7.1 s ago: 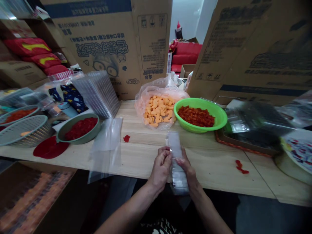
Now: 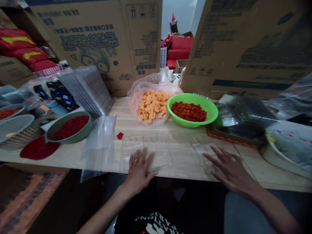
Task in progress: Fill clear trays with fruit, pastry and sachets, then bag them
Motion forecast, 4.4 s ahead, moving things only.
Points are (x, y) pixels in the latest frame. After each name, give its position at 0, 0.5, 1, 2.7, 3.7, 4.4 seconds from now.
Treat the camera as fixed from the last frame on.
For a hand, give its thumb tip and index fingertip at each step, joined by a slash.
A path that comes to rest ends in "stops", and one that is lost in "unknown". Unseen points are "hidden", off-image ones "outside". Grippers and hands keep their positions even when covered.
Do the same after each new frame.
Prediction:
small clump of red fruit pieces: (120, 136) (120, 136) (120, 136) (121, 129) hidden hidden
clear plastic tray: (130, 161) (132, 152) (131, 156) stops
clear plastic tray: (160, 159) (160, 159) (159, 159) (153, 158) stops
left hand: (152, 170)/(151, 155) (150, 165)/(153, 156) (163, 178)/(167, 159) (120, 130)/(121, 129) (130, 138)/(132, 137) (121, 130)/(122, 129)
right hand: (215, 167)/(208, 153) (196, 157)/(196, 148) (202, 159)/(199, 150) unknown

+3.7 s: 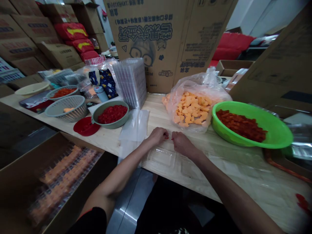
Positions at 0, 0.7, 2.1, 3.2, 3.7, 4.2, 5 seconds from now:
left hand: (166, 138)/(168, 138) (157, 128)/(158, 127) unknown
right hand: (178, 142)/(172, 140) (178, 142)/(175, 140) (196, 136)/(193, 136) unknown

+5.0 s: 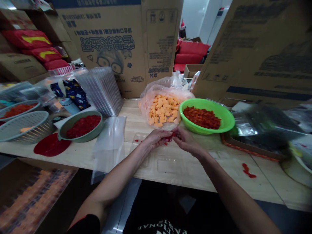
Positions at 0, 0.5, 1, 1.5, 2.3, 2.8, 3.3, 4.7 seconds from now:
left hand: (174, 134)/(174, 134) (159, 137)/(160, 137) (160, 141)/(161, 142) (164, 144)/(165, 145) (163, 145)/(164, 145) (179, 166)/(179, 164) (171, 141)/(173, 137) (175, 155)/(176, 155)
right hand: (173, 137)/(172, 134) (175, 144)/(171, 144) (177, 143)/(170, 139) (179, 146)/(171, 143) (199, 141)/(197, 141) (184, 145)/(179, 143) (186, 143)/(178, 139) (191, 148)/(189, 148)

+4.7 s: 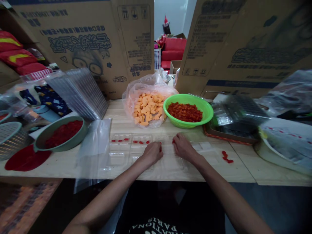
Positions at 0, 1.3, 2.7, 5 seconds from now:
left hand: (160, 152)/(161, 151) (164, 144)/(168, 145) (187, 136)/(190, 134) unknown
right hand: (175, 143)/(174, 143) (175, 150)/(171, 145) (204, 139)/(199, 136) unknown

